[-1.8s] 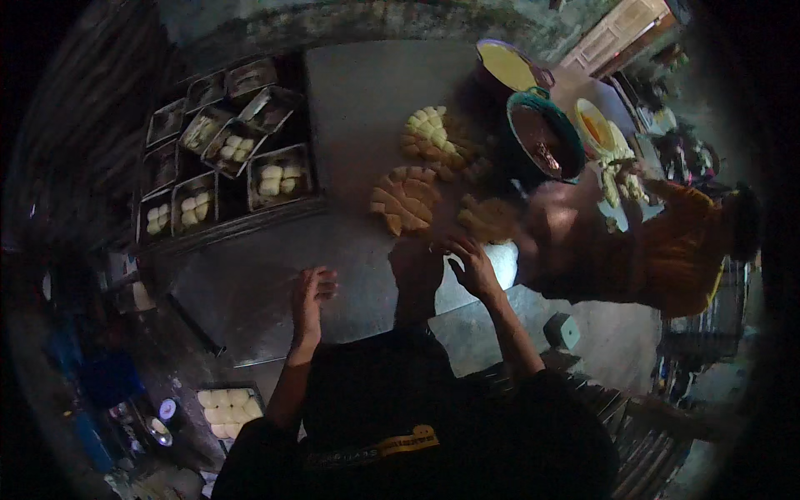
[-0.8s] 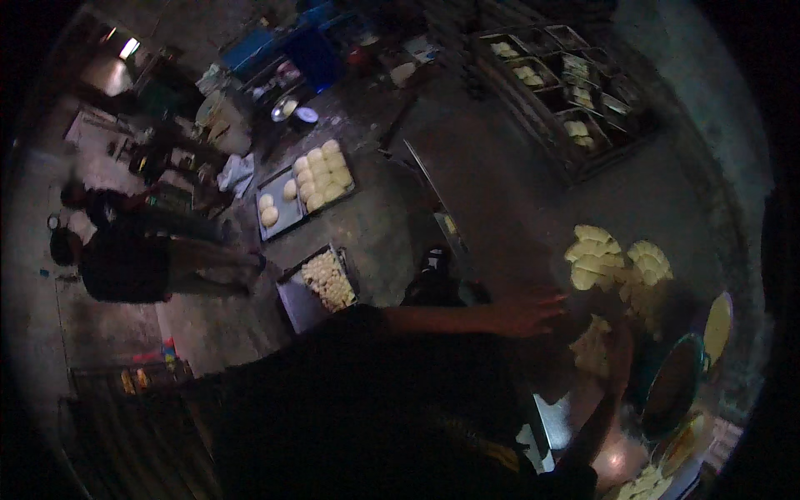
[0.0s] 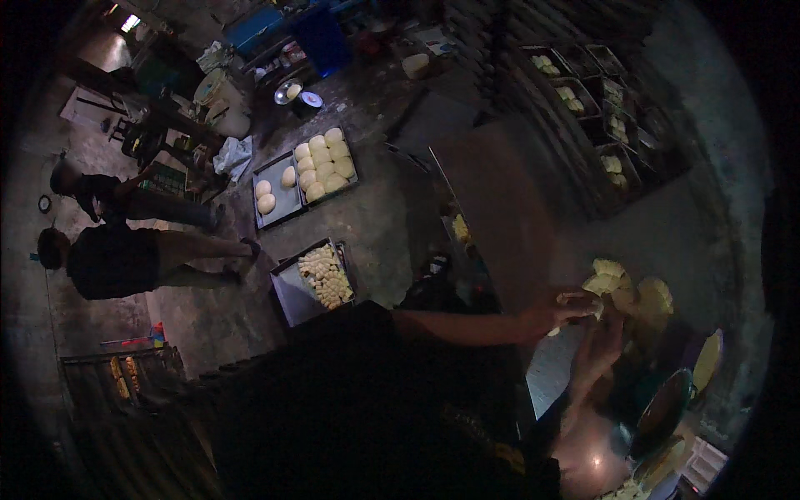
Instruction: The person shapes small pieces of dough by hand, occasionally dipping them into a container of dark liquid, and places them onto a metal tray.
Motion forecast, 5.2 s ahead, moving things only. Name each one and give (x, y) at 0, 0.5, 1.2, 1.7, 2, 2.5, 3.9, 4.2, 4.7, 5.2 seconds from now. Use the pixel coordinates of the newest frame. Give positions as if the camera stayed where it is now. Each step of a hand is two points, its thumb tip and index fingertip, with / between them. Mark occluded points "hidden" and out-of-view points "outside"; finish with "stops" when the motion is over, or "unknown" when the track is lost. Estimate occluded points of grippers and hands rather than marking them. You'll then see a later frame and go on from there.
small dough piece: (596, 310) (572, 292) (638, 384) (705, 344) (702, 339) (666, 315) (559, 375) (567, 387) (543, 358) (565, 323)
left hand: (590, 308)/(596, 303) (559, 312)/(587, 290) (604, 391)/(638, 332) (552, 310)/(558, 289) (496, 272)/(497, 257) (586, 298)/(593, 290) (546, 351)/(551, 353) (557, 373)/(561, 373) (528, 343)/(537, 341) (547, 267)/(549, 256)
right hand: (595, 317)/(612, 300) (549, 308)/(572, 294) (623, 388)/(620, 377) (708, 339)/(703, 343) (702, 339)/(700, 341) (664, 316)/(666, 302) (534, 384)/(563, 375) (544, 394)/(558, 384) (521, 379)/(536, 359) (552, 323)/(559, 312)

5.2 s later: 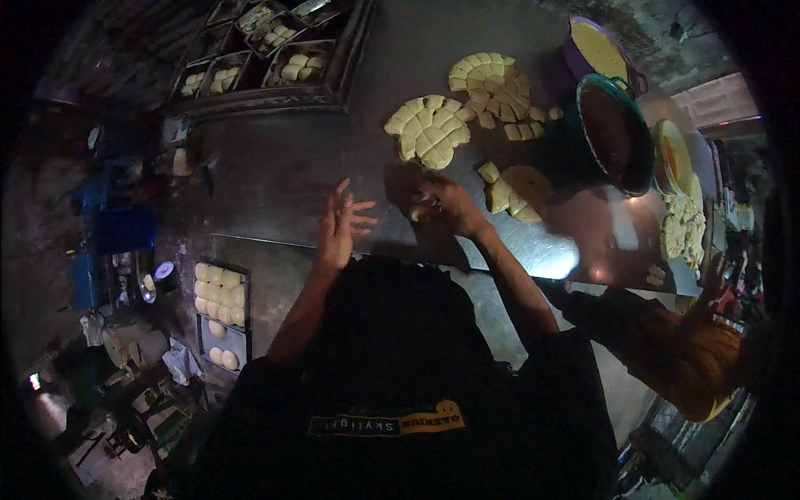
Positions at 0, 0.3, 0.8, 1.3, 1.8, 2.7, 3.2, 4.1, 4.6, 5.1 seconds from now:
small dough piece: (425, 200) (416, 206) (379, 200) stops
small dough piece: hidden hidden hidden (375, 201) (494, 262) (580, 140) (590, 124) (361, 215) (410, 234) (441, 243)
left hand: (346, 198)/(348, 181) (312, 221)/(323, 205) (279, 219)/(296, 205) (365, 219)/(363, 189) (486, 285)/(494, 257) (464, 227)/(440, 183) (436, 215)/(447, 198) (357, 210)/(368, 200) (407, 234)/(413, 226) (446, 250)/(449, 231)
right hand: (422, 209)/(416, 196) (413, 225)/(407, 205) (482, 174)/(477, 155) (388, 217)/(394, 186) (462, 271)/(467, 254) (582, 144)/(578, 133) (581, 124)/(577, 127) (381, 243)/(367, 221) (432, 242)/(429, 223) (451, 255)/(445, 240)

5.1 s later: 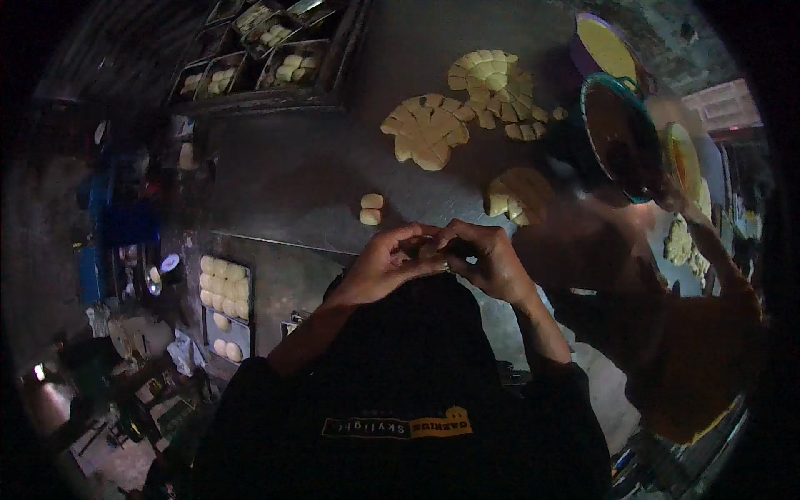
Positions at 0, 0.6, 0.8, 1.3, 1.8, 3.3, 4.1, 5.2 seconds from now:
small dough piece: (429, 250) (386, 241) (393, 220) (389, 218) stops
small dough piece: hidden hidden hidden hidden (423, 122) (548, 283) (669, 150) (385, 173)
left hand: (435, 256)/(440, 235) (379, 230)/(378, 214) (376, 216)/(374, 188) (368, 225)/(379, 194) (375, 205)/(372, 172) (568, 314)/(597, 249) (418, 207)/(392, 171) (364, 188)/(377, 176)
right hand: (440, 260)/(435, 246) (397, 265)/(386, 246) (395, 234)/(389, 216) (395, 215)/(394, 195) (410, 142)/(420, 125) (560, 270)/(551, 268) (669, 153)/(668, 153) (404, 180)/(403, 158)

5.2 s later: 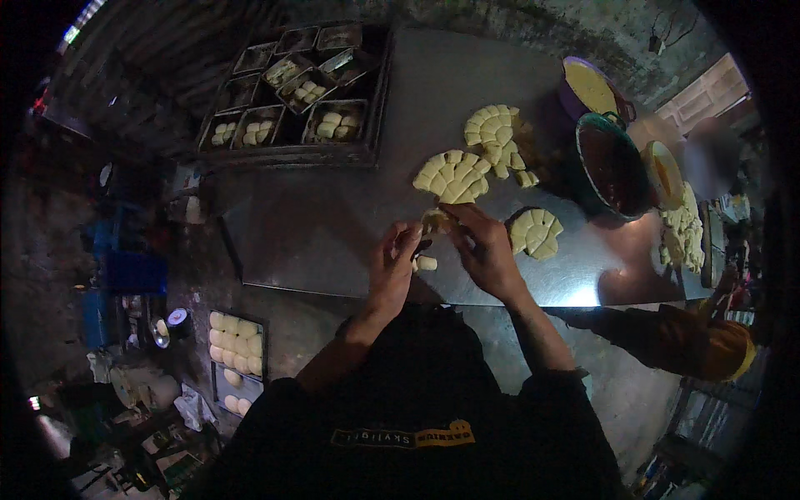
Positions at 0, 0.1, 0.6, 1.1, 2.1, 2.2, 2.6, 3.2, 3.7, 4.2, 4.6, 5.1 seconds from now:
small dough piece: (406, 264) (406, 264) (406, 264) (406, 264) (406, 264) (406, 264) (406, 264) (353, 192) (345, 69) (357, 62) stops
small dough piece: (406, 251) (406, 251) (406, 251) (406, 251) (406, 251) (406, 251) (406, 251) (347, 178) (342, 64) (355, 58) stops
small dough piece: (426, 262) (426, 262) (426, 262) (426, 262) (426, 262) (426, 262) (426, 262) (358, 176) (350, 63) (364, 56) stops
small dough piece: (432, 222) (427, 218) (437, 262) (465, 257) (421, 282) (424, 285) (426, 263) (368, 194) (351, 71) (368, 64) stops
small dough piece: hidden hidden hidden hidden hidden hidden hidden hidden hidden hidden (502, 172) (471, 162)
left hand: (415, 236)/(424, 226) (416, 239)/(422, 226) (429, 253)/(437, 248) (457, 252)/(460, 248) (418, 274)/(418, 262) (414, 268)/(408, 249) (351, 244)/(351, 231) (290, 268)/(299, 255) (264, 269)/(272, 255) (337, 229)/(346, 224) (483, 206)/(484, 195) (466, 161)/(467, 153)
right hand: (452, 227)/(447, 209) (443, 232)/(437, 203) (444, 293)/(441, 274) (481, 266)/(479, 242) (442, 299)/(429, 285) (434, 284)/(421, 268) (427, 259)/(419, 244) (368, 173)/(365, 165) (359, 57)/(360, 45) (495, 188)/(497, 189) (500, 161)/(504, 158) (473, 166)/(481, 146)

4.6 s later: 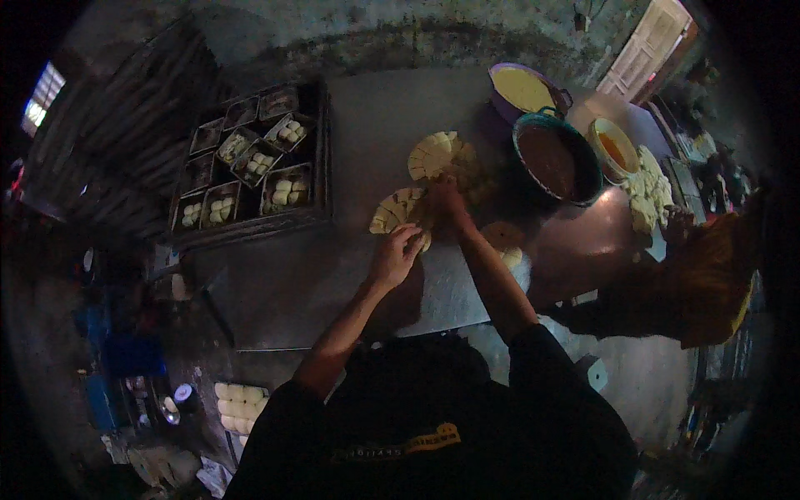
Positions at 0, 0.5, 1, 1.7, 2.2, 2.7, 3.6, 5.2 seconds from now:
small dough piece: (429, 200) (396, 202) (492, 216) (541, 259) (480, 87) (460, 100) (393, 274) (384, 329)
left hand: (414, 239)/(412, 229) (389, 203)/(388, 195) (479, 228)/(476, 216) (562, 278)/(559, 242) (459, 263)/(398, 236) (378, 334)/(346, 325) (393, 293)/(389, 279) (397, 324)/(376, 308)
right hand: (423, 191)/(427, 187) (397, 206)/(398, 185) (493, 228)/(494, 206) (538, 264)/(529, 265) (465, 89)/(466, 89) (457, 95)/(465, 99) (408, 283)/(396, 264) (375, 328)/(355, 323)

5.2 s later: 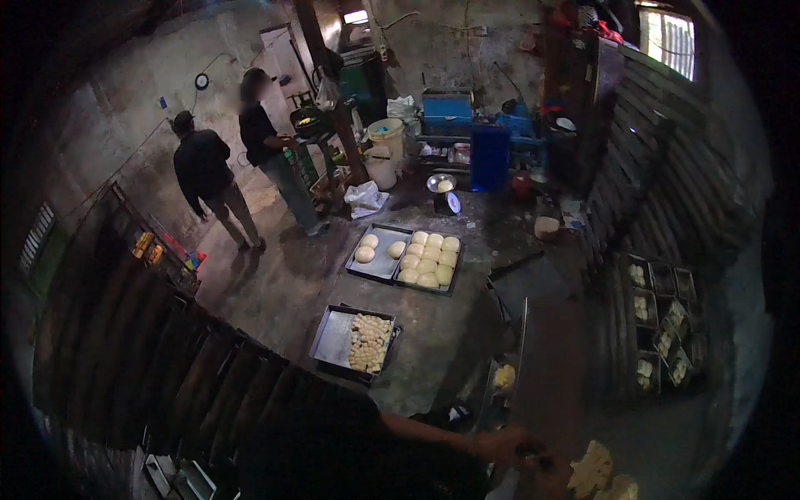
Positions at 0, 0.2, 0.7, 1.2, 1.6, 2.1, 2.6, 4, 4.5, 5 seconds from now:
small dough piece: hidden hidden hidden hidden hidden hidden outside outside outside (558, 480)
left hand: (530, 465)/(547, 452) (536, 449)/(539, 447) (542, 449)/(550, 443) (506, 474)/(538, 469) (522, 468)/(539, 464) outside/(537, 497) (552, 497)/(557, 498) outside/(571, 490) outside (550, 471)/(554, 472)
right hand: (537, 448)/(547, 433) (532, 437)/(542, 423) (535, 427)/(548, 416) (542, 493)/(555, 492) outside (596, 474)/(608, 474) outside outside outside (554, 488)/(564, 484)

